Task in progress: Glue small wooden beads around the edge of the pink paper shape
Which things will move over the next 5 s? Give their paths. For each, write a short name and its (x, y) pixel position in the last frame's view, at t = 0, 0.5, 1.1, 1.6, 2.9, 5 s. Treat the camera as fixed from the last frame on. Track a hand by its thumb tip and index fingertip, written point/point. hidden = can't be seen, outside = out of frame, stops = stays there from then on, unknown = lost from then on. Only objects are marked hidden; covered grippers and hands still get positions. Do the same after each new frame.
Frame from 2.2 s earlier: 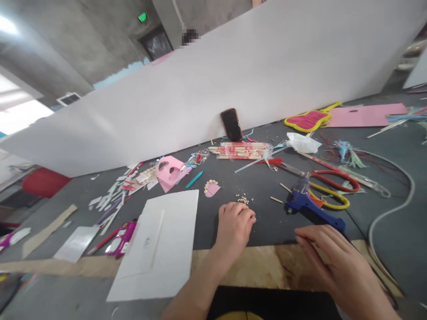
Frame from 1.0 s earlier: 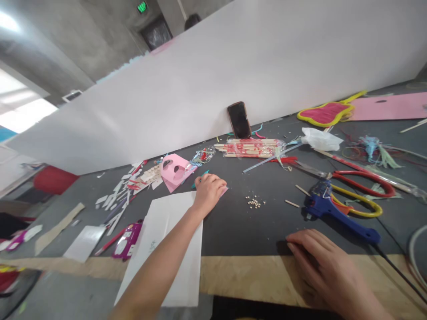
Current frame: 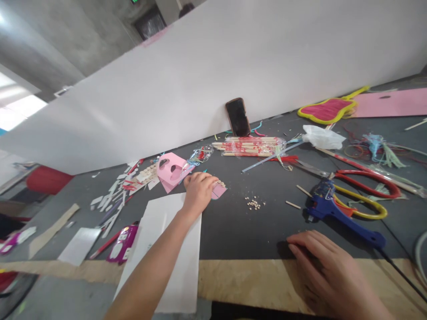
teal pen-shaped tool: (199, 177) (199, 177) (199, 177) (200, 177) (182, 182) (182, 182)
left hand: (212, 182)/(218, 182) (265, 260)/(273, 260) (247, 250)/(254, 258) (195, 179)/(194, 183) (260, 211)/(263, 205) (195, 250)/(196, 229)
right hand: (293, 248)/(288, 245) (283, 260)/(274, 259) (273, 262)/(267, 259) (300, 264)/(291, 257) (357, 250)/(352, 236) (278, 254)/(278, 245)

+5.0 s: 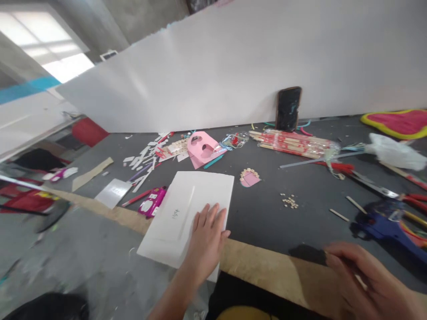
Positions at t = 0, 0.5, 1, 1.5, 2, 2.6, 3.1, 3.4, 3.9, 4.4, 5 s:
small wooden bead: hidden hidden hidden hidden hidden hidden hidden hidden (305, 213) (314, 224) (278, 238)
left hand: (223, 229)/(226, 211) (288, 211)/(293, 211) (285, 199)/(285, 202) (290, 202)/(296, 205) (288, 200)/(292, 203) (288, 200)/(290, 203) (295, 207)/(293, 213) (290, 201)/(290, 207) (306, 208)/(298, 206) (317, 224)/(308, 218) (274, 235)/(276, 242)
right hand: (328, 260)/(325, 252) (327, 238)/(319, 238) (313, 211)/(302, 211) outside/(411, 255) outside/(411, 277) (392, 295)/(377, 279) (387, 294)/(370, 276) (386, 293)/(370, 276) (350, 250)/(337, 238) (329, 236)/(313, 231) (315, 237)/(300, 224)

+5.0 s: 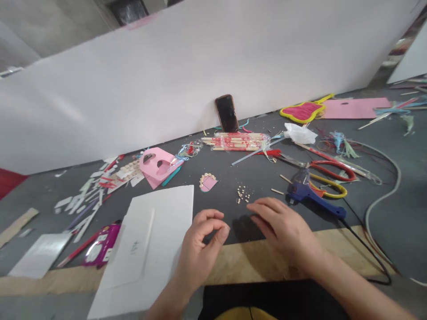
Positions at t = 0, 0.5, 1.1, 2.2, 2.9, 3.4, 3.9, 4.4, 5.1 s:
small wooden bead: (229, 228) (197, 244) (196, 245) hidden hidden hidden hidden hidden hidden
left hand: (224, 228)/(228, 233) (189, 246)/(196, 244) (186, 246)/(194, 246) (204, 190)/(206, 195) (205, 187)/(207, 193) (205, 187)/(207, 192) (208, 180)/(209, 185) (213, 181)/(213, 185) (233, 182)/(233, 184)
right hand: (256, 215)/(245, 209) (234, 196)/(236, 199) (246, 176)/(258, 189) (211, 173)/(210, 168) (210, 177)/(209, 172) (215, 170)/(214, 164) (218, 168)/(218, 163) (237, 157)/(238, 159) (241, 170)/(240, 164)

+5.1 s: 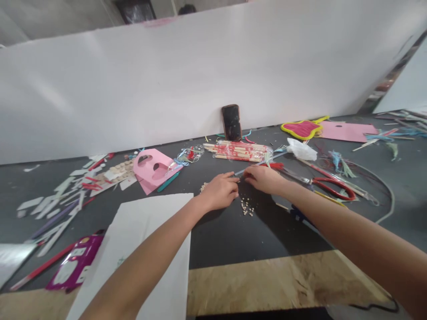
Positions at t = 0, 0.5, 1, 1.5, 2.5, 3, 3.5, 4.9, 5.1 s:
small wooden bead: hidden hidden hidden hidden (208, 259) (223, 267) (226, 278) (269, 262) (280, 255)
left hand: (237, 193)/(237, 195) (238, 192)/(238, 194) (236, 192)/(234, 197) (235, 197)/(233, 201) (199, 263)/(206, 259) (218, 270)/(220, 264) (222, 279)/(224, 280) (261, 264)/(269, 264) (273, 253)/(278, 255)

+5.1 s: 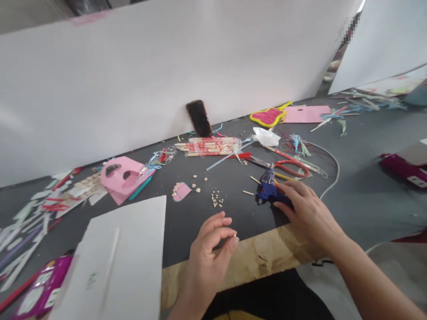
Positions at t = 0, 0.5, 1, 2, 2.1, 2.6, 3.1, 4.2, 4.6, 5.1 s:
blue hot glue gun: (272, 194) (304, 212) (271, 236) (268, 236) (268, 236) (269, 235) (268, 235) (270, 206) stops
small wooden bead: (237, 236) (230, 226) (225, 226) (227, 226) (228, 226) (227, 225) (227, 225) (205, 237) (202, 242) (201, 242)
small wooden bead: hidden hidden hidden hidden hidden hidden hidden hidden (224, 201) (221, 220)
left hand: (231, 236)/(235, 236) (224, 223)/(229, 225) (218, 224)/(223, 227) (221, 223)/(225, 224) (221, 223)/(225, 225) (222, 223)/(225, 225) (221, 224)/(225, 226) (197, 238)/(201, 239) (193, 242)/(196, 244) (192, 242)/(196, 243)
right hand: (276, 199)/(274, 185) (300, 225)/(291, 225) (271, 244)/(259, 232) (267, 244)/(260, 235) (267, 245)/(259, 234) (267, 245)/(260, 234) (267, 245)/(260, 232) (228, 206)/(227, 205) (221, 203)/(223, 205) (210, 219)/(210, 222)

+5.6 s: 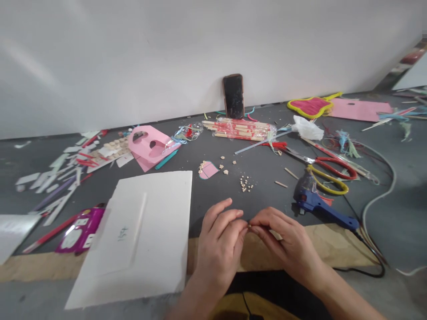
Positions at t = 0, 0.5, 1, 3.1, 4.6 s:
blue hot glue gun: (317, 205) (317, 205) (317, 205) (359, 198) (327, 214)
small wooden bead: (248, 226) (251, 226) (251, 227) (236, 220) (236, 220)
small wooden bead: (250, 226) (252, 226) (252, 227) (239, 219) (239, 219)
left hand: (242, 223)/(247, 225) (244, 225)/(252, 226) (243, 225)/(249, 226) (239, 182)/(243, 184) (248, 187)/(246, 192)
right hand: (256, 224)/(251, 229) (258, 225)/(253, 231) (259, 226)/(253, 230) (363, 211)/(352, 196) (329, 227)/(308, 222)

